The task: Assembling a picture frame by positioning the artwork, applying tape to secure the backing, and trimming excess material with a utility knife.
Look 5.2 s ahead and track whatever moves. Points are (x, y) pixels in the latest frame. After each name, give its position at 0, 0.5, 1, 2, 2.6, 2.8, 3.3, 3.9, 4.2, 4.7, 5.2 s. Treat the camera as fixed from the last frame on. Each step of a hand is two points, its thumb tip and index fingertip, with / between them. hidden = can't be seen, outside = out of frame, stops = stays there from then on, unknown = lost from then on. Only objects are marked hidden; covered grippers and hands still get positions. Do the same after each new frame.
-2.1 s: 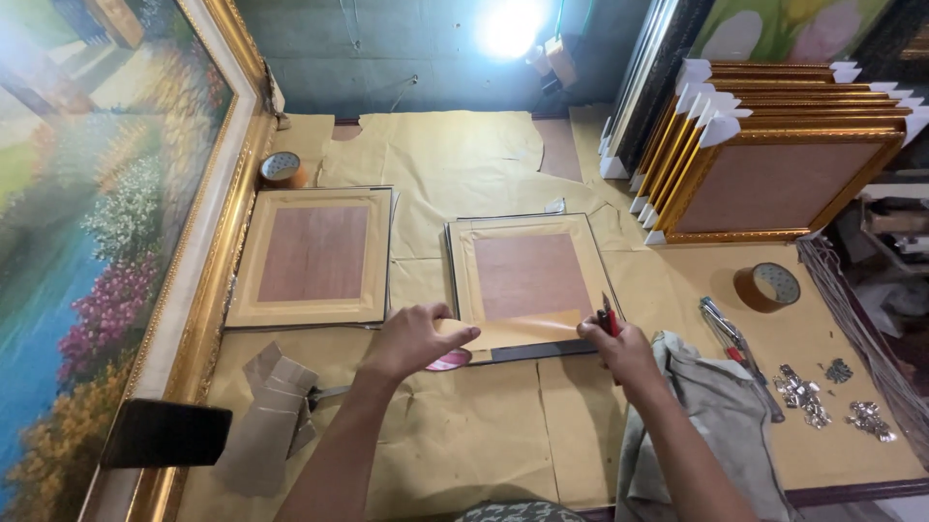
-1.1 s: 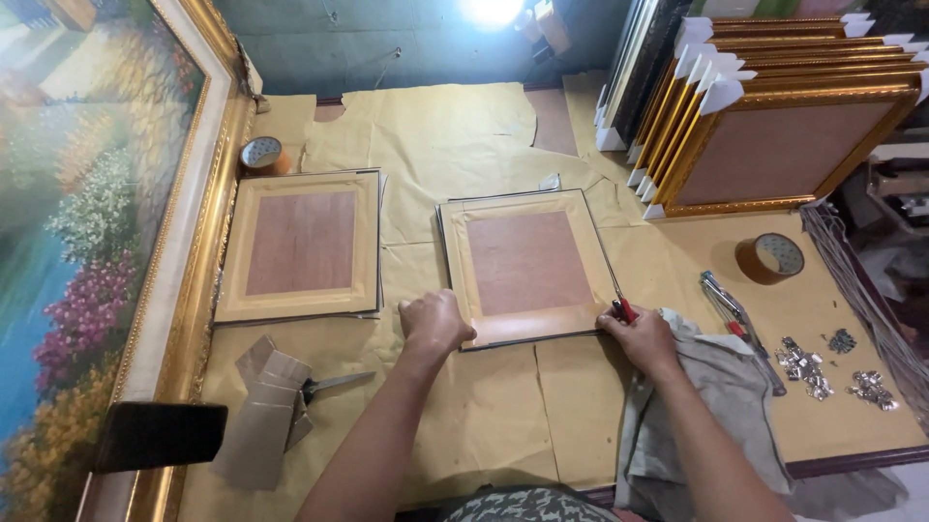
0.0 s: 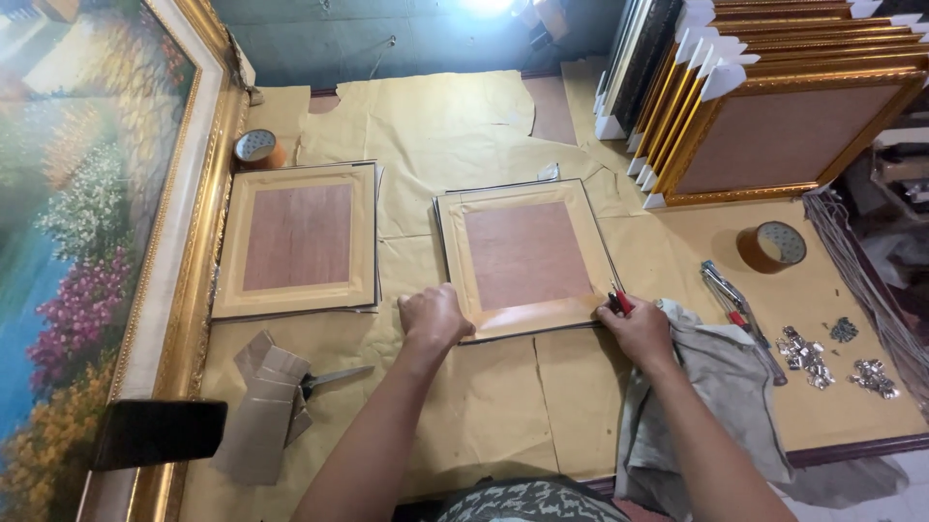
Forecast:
left hand: (473, 332)/(448, 310) (471, 332)/(449, 310) (471, 332)/(447, 308) (546, 319)/(550, 268) (534, 356)/(555, 300) (516, 343)/(526, 287) (463, 332)/(451, 296) (464, 326)/(443, 300) stops
right hand: (597, 314)/(602, 312) (602, 314)/(607, 310) (595, 309)/(601, 303) (592, 310)/(598, 300) (594, 308)/(598, 299) (592, 311)/(598, 305) (599, 318)/(603, 313) (595, 312)/(598, 292) stops

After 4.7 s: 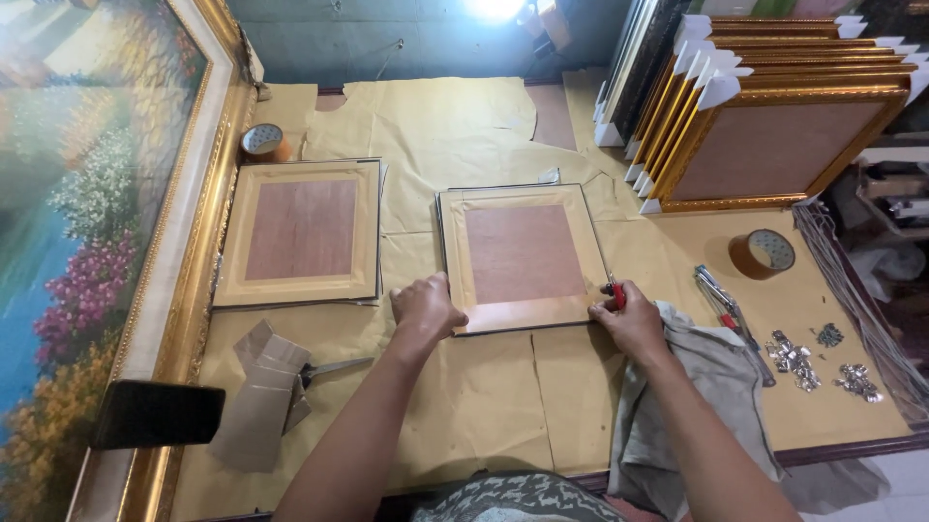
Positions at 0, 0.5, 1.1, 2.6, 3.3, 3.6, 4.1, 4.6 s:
red utility knife: (618, 296) (615, 298) (618, 298) (556, 346) (574, 353) (577, 334) (544, 340) (484, 343)
left hand: (466, 321)/(447, 299) (464, 322)/(446, 299) (462, 323)/(445, 295) (442, 292)/(446, 287) stops
right hand: (594, 310)/(601, 289) (593, 310)/(602, 293) (593, 315)/(602, 294) (567, 359)/(559, 310) (590, 363)/(584, 313) (595, 340)/(581, 303) (558, 356)/(538, 313) (489, 351)/(475, 319)

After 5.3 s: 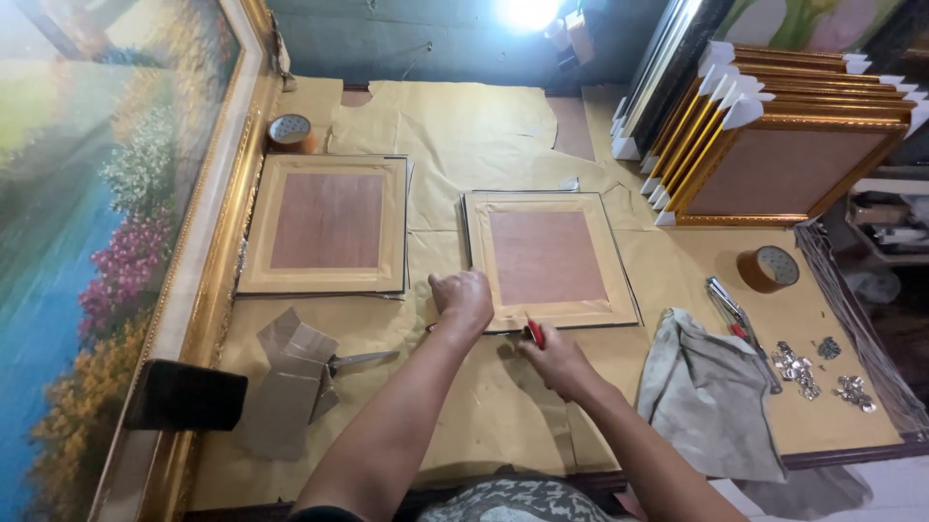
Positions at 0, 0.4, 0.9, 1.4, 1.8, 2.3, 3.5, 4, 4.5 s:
red utility knife: (537, 336) (514, 350) (513, 350) (516, 347) (518, 379) (512, 396) stops
gray cloth rag: (707, 399) (707, 399) (707, 399) (707, 399) (707, 399) (707, 399) (652, 394) (665, 403) (666, 403)
left hand: (476, 277)/(472, 289) (475, 278)/(473, 288) (474, 281)/(474, 284) (474, 281)/(474, 279) (473, 284)/(473, 281) (489, 321)/(489, 300) (533, 362)/(517, 323) stops
right hand: (519, 346)/(531, 349) (501, 335)/(508, 359) (497, 330)/(508, 355) (495, 335)/(505, 365) (502, 354)/(503, 386) (497, 369)/(514, 405) (583, 353)/(568, 317) (614, 348)/(598, 311) (620, 339)/(601, 306)

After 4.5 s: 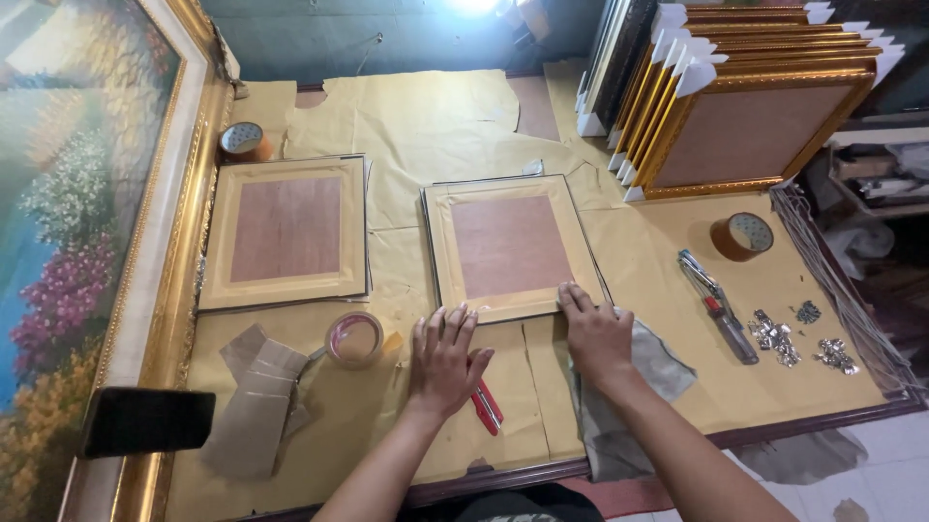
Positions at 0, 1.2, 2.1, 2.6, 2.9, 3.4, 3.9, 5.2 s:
gray cloth rag: (636, 384) (558, 370) (633, 393) (639, 396) (634, 377) (642, 368) (634, 289) (609, 370)
left hand: (494, 350)/(476, 316) (464, 341)/(453, 314) (578, 347)/(566, 295) (576, 329)/(574, 287) (582, 326)/(575, 283) (585, 323)/(586, 287) (590, 322)/(588, 286) (479, 352)/(455, 311)
right hand: (582, 324)/(562, 292) (477, 339)/(464, 305) (603, 313)/(575, 280) (602, 316)/(580, 285) (589, 280)/(570, 261) (591, 296)/(576, 268) (570, 202)/(550, 188) (520, 334)/(505, 300)

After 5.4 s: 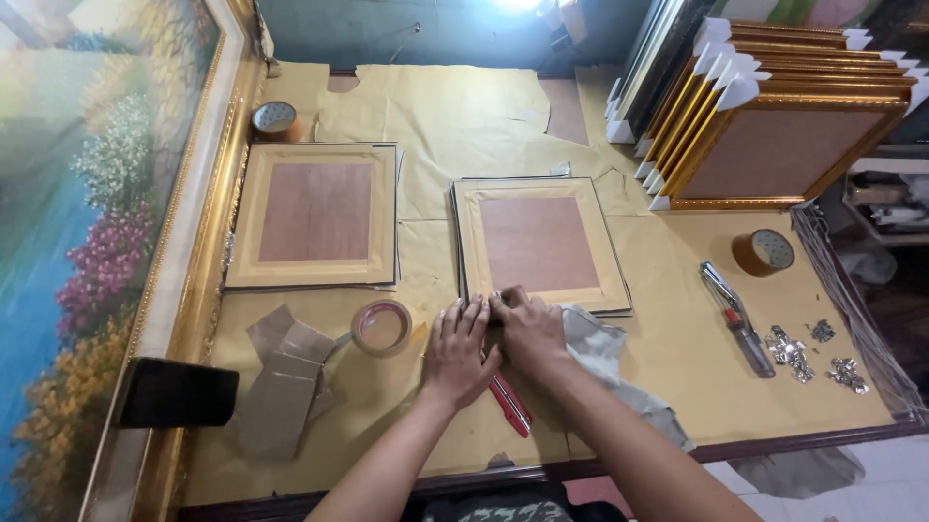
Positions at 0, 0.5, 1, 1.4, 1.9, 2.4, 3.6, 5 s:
gray cloth rag: (607, 367) (599, 364) (596, 372) (627, 410) (584, 376) (576, 372) (609, 394) (638, 313)
left hand: (500, 350)/(488, 306) (495, 352)/(488, 307) (496, 352)/(489, 307) (494, 352)/(481, 308) (493, 355)/(481, 309) (492, 355)/(479, 307) (496, 345)/(485, 308) (508, 332)/(501, 303)
right hand: (507, 342)/(493, 298) (505, 337)/(493, 302) (522, 324)/(497, 302) (595, 320)/(567, 295) (507, 325)/(481, 298) (505, 342)/(489, 295) (549, 326)/(527, 301) (609, 199)/(585, 188)

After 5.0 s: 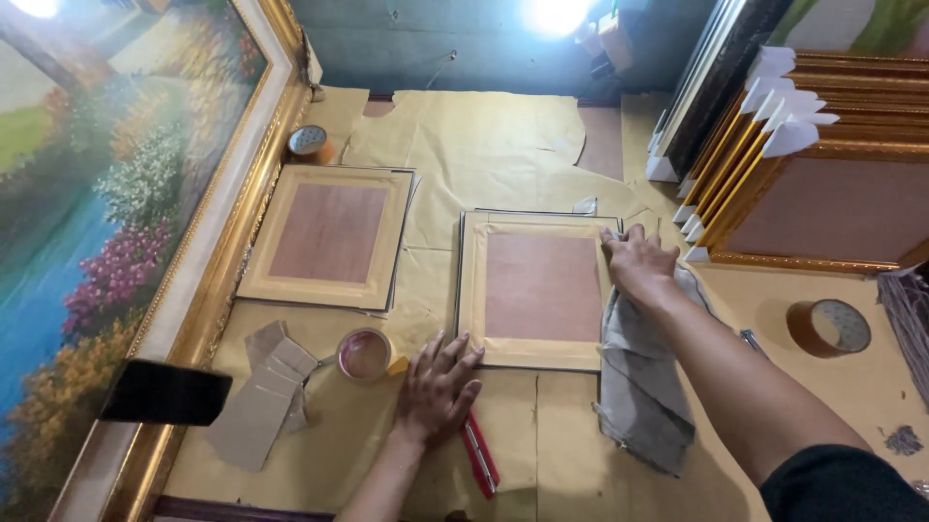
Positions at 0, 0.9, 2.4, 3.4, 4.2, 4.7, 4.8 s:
black square picture frame with taped backing: (541, 287) (541, 287) (541, 287) (547, 296) (499, 309) (438, 292) (410, 277)
gray cloth rag: (646, 380) (621, 454) (680, 495) (717, 427) stops
left hand: (478, 383)/(480, 349) (460, 381)/(456, 357) (461, 382)/(459, 366) (478, 299)/(457, 308) (327, 315)/(387, 285) (266, 288)/(329, 299) (254, 278)/(302, 290)
right hand: (622, 248)/(601, 231) (524, 389)/(503, 355) (624, 408)/(607, 367) (624, 301)/(634, 293) (625, 309)/(561, 313) (513, 290)/(500, 319) (446, 274)/(469, 289)

